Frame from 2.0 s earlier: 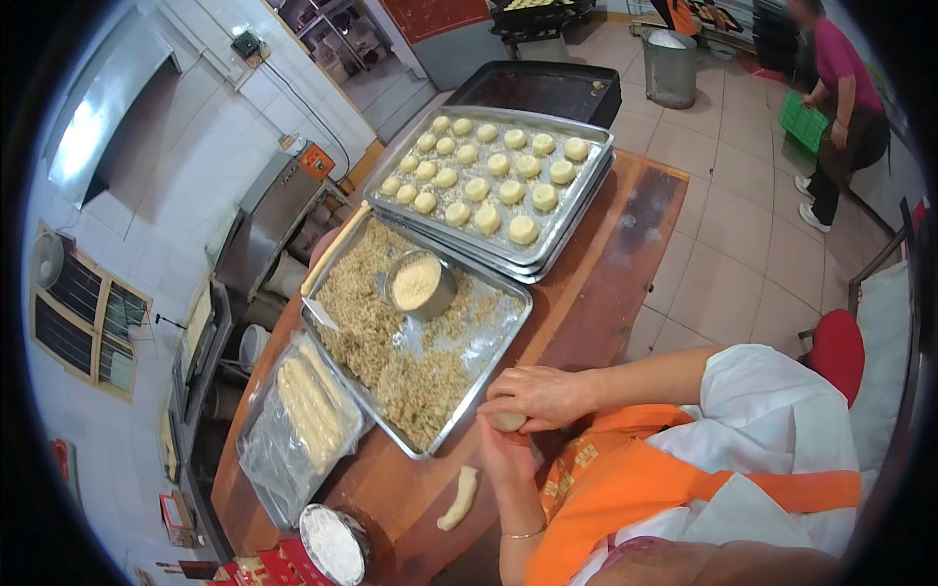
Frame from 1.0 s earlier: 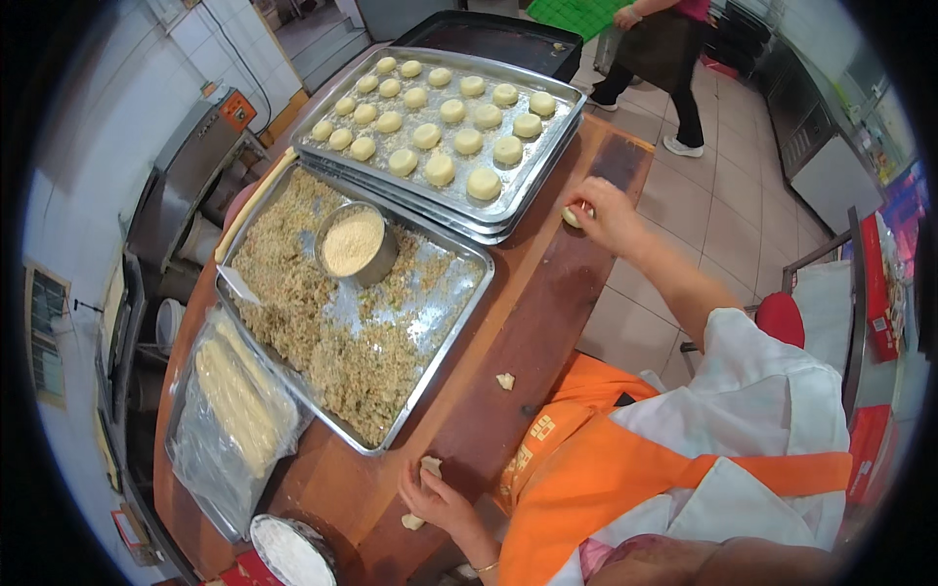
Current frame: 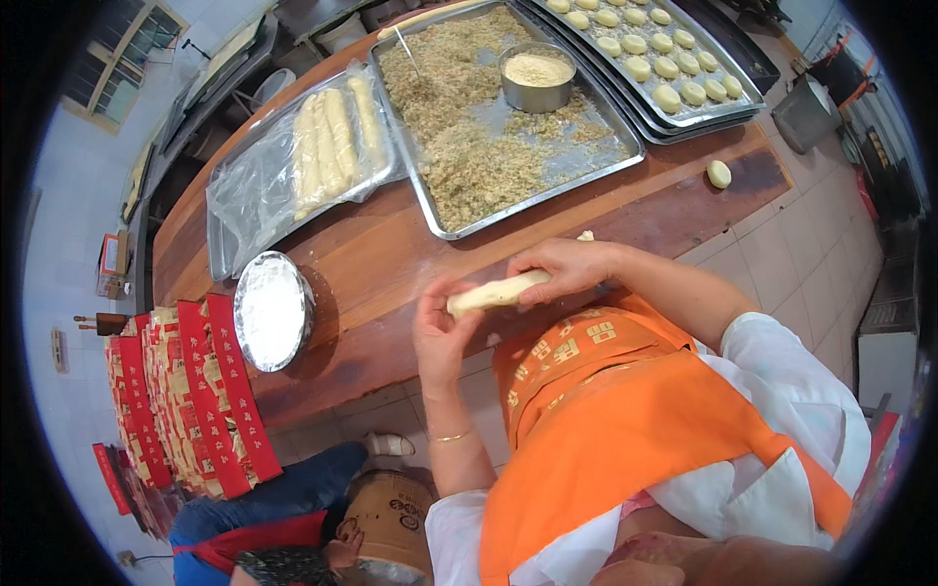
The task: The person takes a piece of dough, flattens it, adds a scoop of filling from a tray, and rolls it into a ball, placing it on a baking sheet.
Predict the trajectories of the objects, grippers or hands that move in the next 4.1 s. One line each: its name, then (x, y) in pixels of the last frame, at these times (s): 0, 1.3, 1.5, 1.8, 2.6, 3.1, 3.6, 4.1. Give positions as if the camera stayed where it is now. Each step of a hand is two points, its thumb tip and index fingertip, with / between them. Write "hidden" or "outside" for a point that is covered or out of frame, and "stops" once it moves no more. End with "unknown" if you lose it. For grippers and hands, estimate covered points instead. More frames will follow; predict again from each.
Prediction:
strip of dough: (495, 293) (461, 300) stops
piece of pastry dough: hidden (539, 270) (548, 270) (529, 284) (492, 294) (504, 284) (542, 281) (564, 292)
left hand: (473, 300)/(457, 272) (484, 287)/(524, 283) (528, 270)/(528, 253) (531, 286)/(530, 270) (484, 307)/(480, 287) (495, 295)/(491, 290) (490, 275)/(490, 248) (570, 249)/(564, 207)
right hand: (527, 306)/(516, 291) (539, 261)/(538, 245) (584, 256)/(581, 243) (546, 283)/(544, 276) (501, 307)/(488, 288) (501, 288)/(491, 275) (546, 279)/(541, 272) (614, 218)/(607, 210)

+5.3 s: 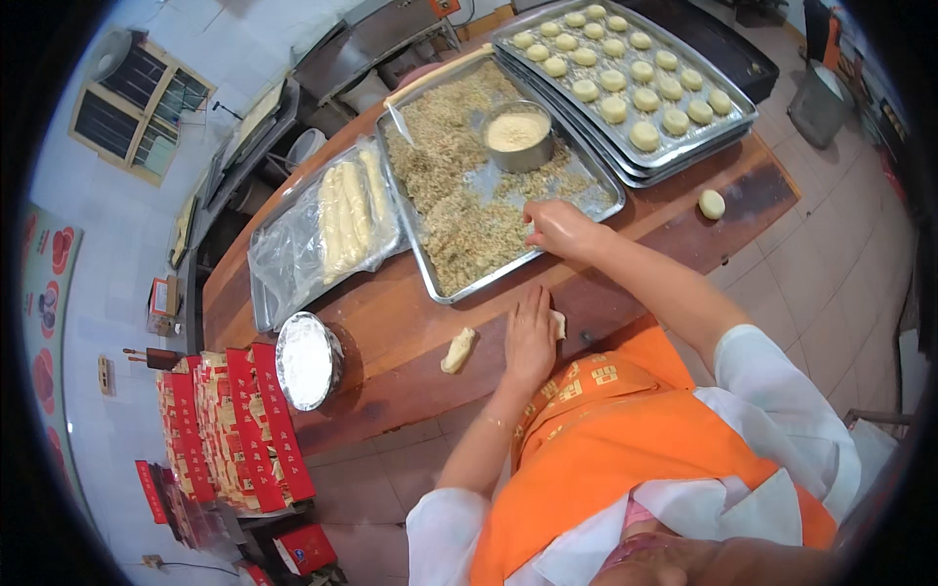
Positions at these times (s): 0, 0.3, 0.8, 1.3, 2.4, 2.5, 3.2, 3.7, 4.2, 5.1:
piece of pastry dough: (555, 324) (544, 323) (530, 329) (502, 321) (498, 321) (497, 321) (472, 282) (475, 254) (459, 238) (474, 252)
left hand: (550, 319)/(545, 288) (535, 328)/(531, 320) (518, 327)/(519, 322) (486, 316)/(501, 296) (482, 316)/(494, 298) (482, 315)/(495, 297) (460, 272)/(467, 260) (452, 239)/(464, 225) (433, 242)/(453, 220) (439, 236)/(464, 244)
right hand: (529, 235)/(531, 221) (485, 216)/(480, 200) (455, 219)/(462, 202) (459, 195)/(471, 203) (474, 179)/(486, 207) (473, 182)/(480, 208) (473, 188)/(482, 209) (474, 249)/(452, 229) (469, 248)/(455, 228) (470, 256)/(455, 232)

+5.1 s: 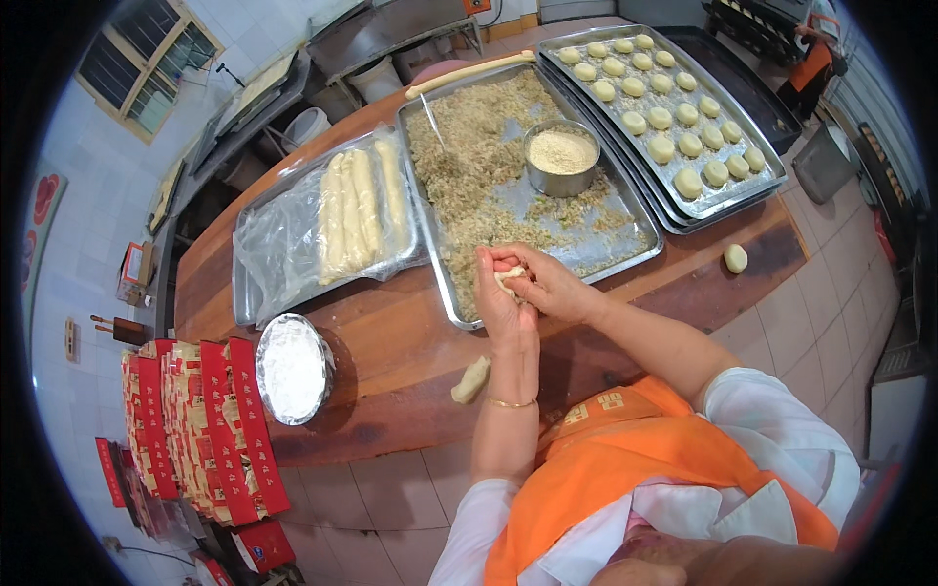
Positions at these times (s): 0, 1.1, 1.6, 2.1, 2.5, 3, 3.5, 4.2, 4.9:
piece of pastry dough: (509, 278) (525, 286) (495, 269) (510, 263) (512, 291) (527, 273) (537, 278) (543, 302) (559, 331)
left hand: (469, 254)/(497, 267) (497, 265)/(516, 267) (457, 256)/(479, 251) (469, 251)/(498, 242) (492, 263)/(499, 261) (490, 260)/(518, 243) (502, 278)/(537, 258) (504, 290)/(530, 268) (518, 327)/(558, 291)
right hand: (507, 283)/(491, 253) (524, 292)/(496, 252) (530, 237)/(522, 208) (512, 272)/(487, 238) (512, 292)/(480, 260) (508, 309)/(488, 248) (519, 278)/(503, 241) (519, 314)/(502, 300) (553, 314)/(509, 315)

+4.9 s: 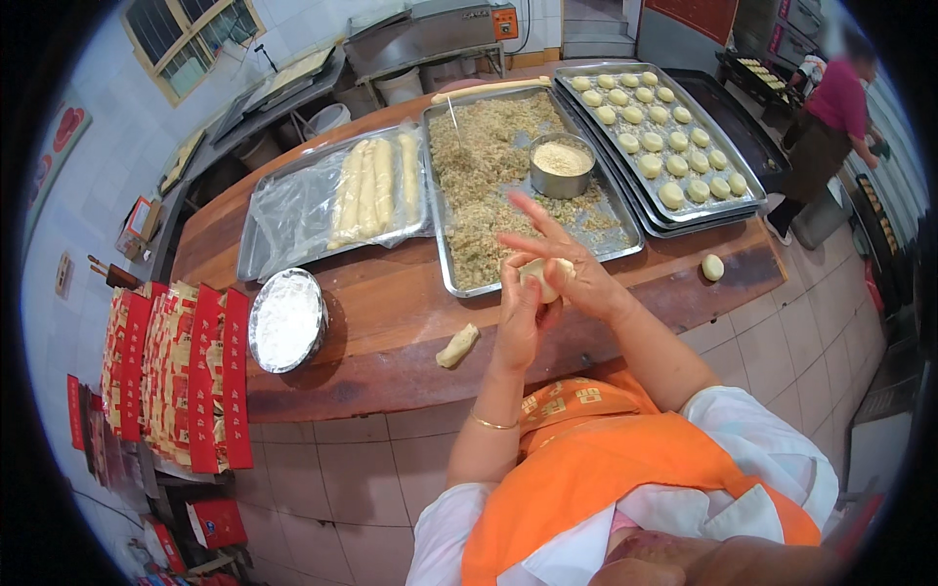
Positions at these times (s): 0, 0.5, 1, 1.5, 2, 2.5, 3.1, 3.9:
piece of pastry dough: (544, 278) (551, 285) (551, 296) (551, 294) (548, 295) (548, 305) (522, 298) (521, 298)
left hand: (509, 272)/(546, 255) (516, 282)/(544, 260) (522, 285)/(540, 258) (530, 298)/(547, 272) (531, 301)/(542, 269) (533, 307)/(534, 282) (500, 293)/(514, 265) (488, 282)/(524, 270)
right hand: (540, 250)/(503, 256) (545, 265)/(507, 269) (542, 283)/(501, 285) (554, 275)/(509, 293) (560, 267)/(509, 287) (545, 276)/(503, 302) (544, 287)/(549, 275) (547, 302)/(541, 291)

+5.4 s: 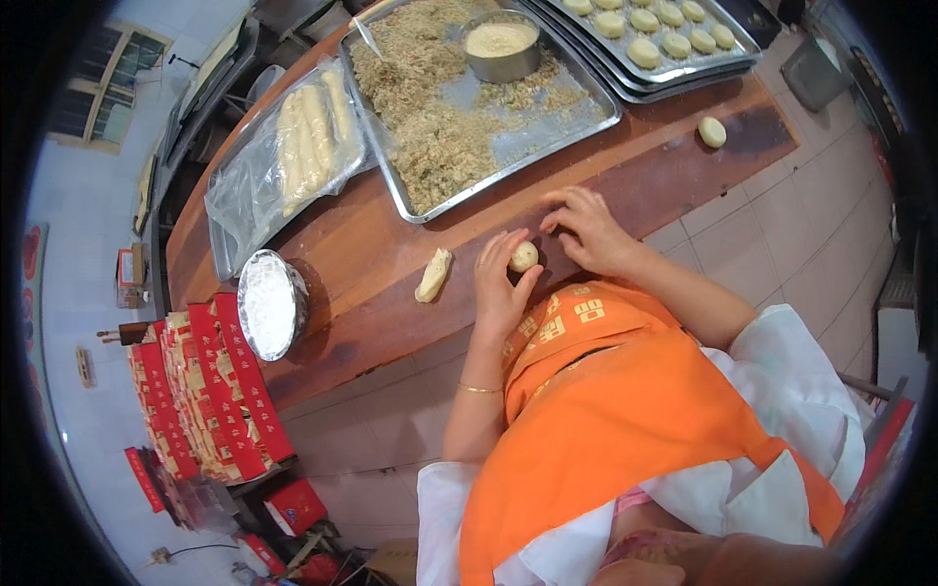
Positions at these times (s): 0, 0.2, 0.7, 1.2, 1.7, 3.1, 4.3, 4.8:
strip of dough: (434, 275) (434, 275) (434, 275) (434, 275) (434, 275) (441, 258) (475, 290) (526, 274)
piece of pastry dough: (523, 256) (519, 258) (519, 258) (519, 258) (506, 246) (743, 139) stops
left hand: (536, 270)/(523, 235) (504, 231)/(494, 205) (526, 211)/(518, 163) (500, 203)/(484, 165) (502, 245)/(503, 227) (434, 263)/(429, 250) (479, 291)/(467, 273) (522, 233)/(494, 187)
right hand: (569, 234)/(556, 228) (600, 214)/(590, 206) (629, 201)/(623, 194) (658, 199)/(651, 192) (579, 257)/(566, 228) (735, 146)/(738, 116) (485, 280)/(476, 272) (551, 205)/(538, 194)

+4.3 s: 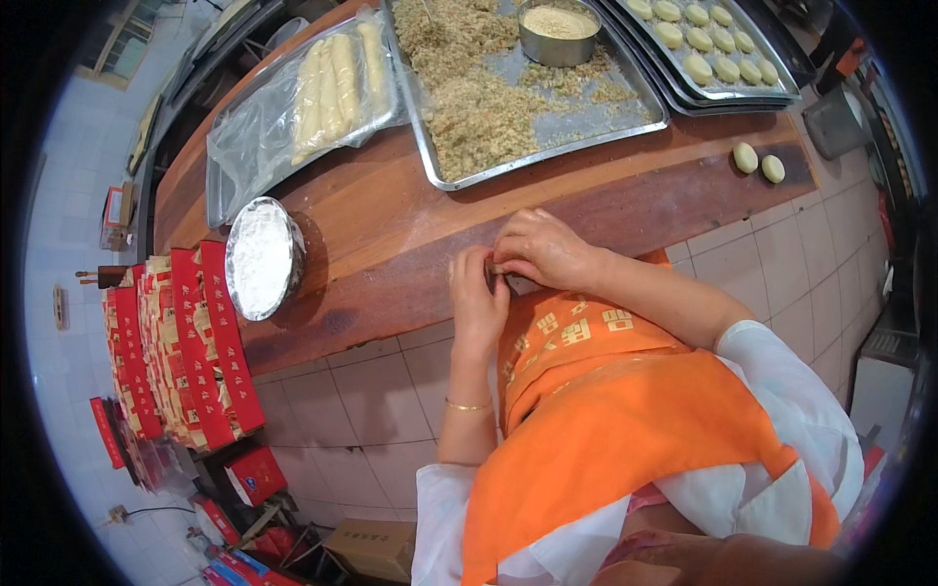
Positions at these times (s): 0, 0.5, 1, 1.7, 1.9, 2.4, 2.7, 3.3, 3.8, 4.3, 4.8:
strip of dough: (494, 271) (549, 263) (529, 254) (536, 254) (537, 243) (544, 233) (543, 228) (575, 302) (457, 277) (470, 230) (458, 165)
left hand: (498, 273)/(489, 252) (550, 220)/(532, 167) (531, 181)/(511, 138) (527, 253)/(515, 230) (529, 243)/(521, 241) (519, 221)/(528, 229) (529, 223)/(531, 214) (572, 306)/(582, 265) (441, 272)/(441, 235) (457, 225)/(461, 185) (456, 148)/(460, 123)
right hand: (510, 262)/(502, 252) (594, 196)/(584, 182) (623, 191)/(613, 179) (461, 120)/(455, 86) (463, 123)/(456, 82) (478, 85)/(481, 73) (485, 59)/(494, 65) (501, 62)/(514, 73) (504, 69)/(502, 85) (495, 58)/(492, 84) (522, 48)/(492, 68)

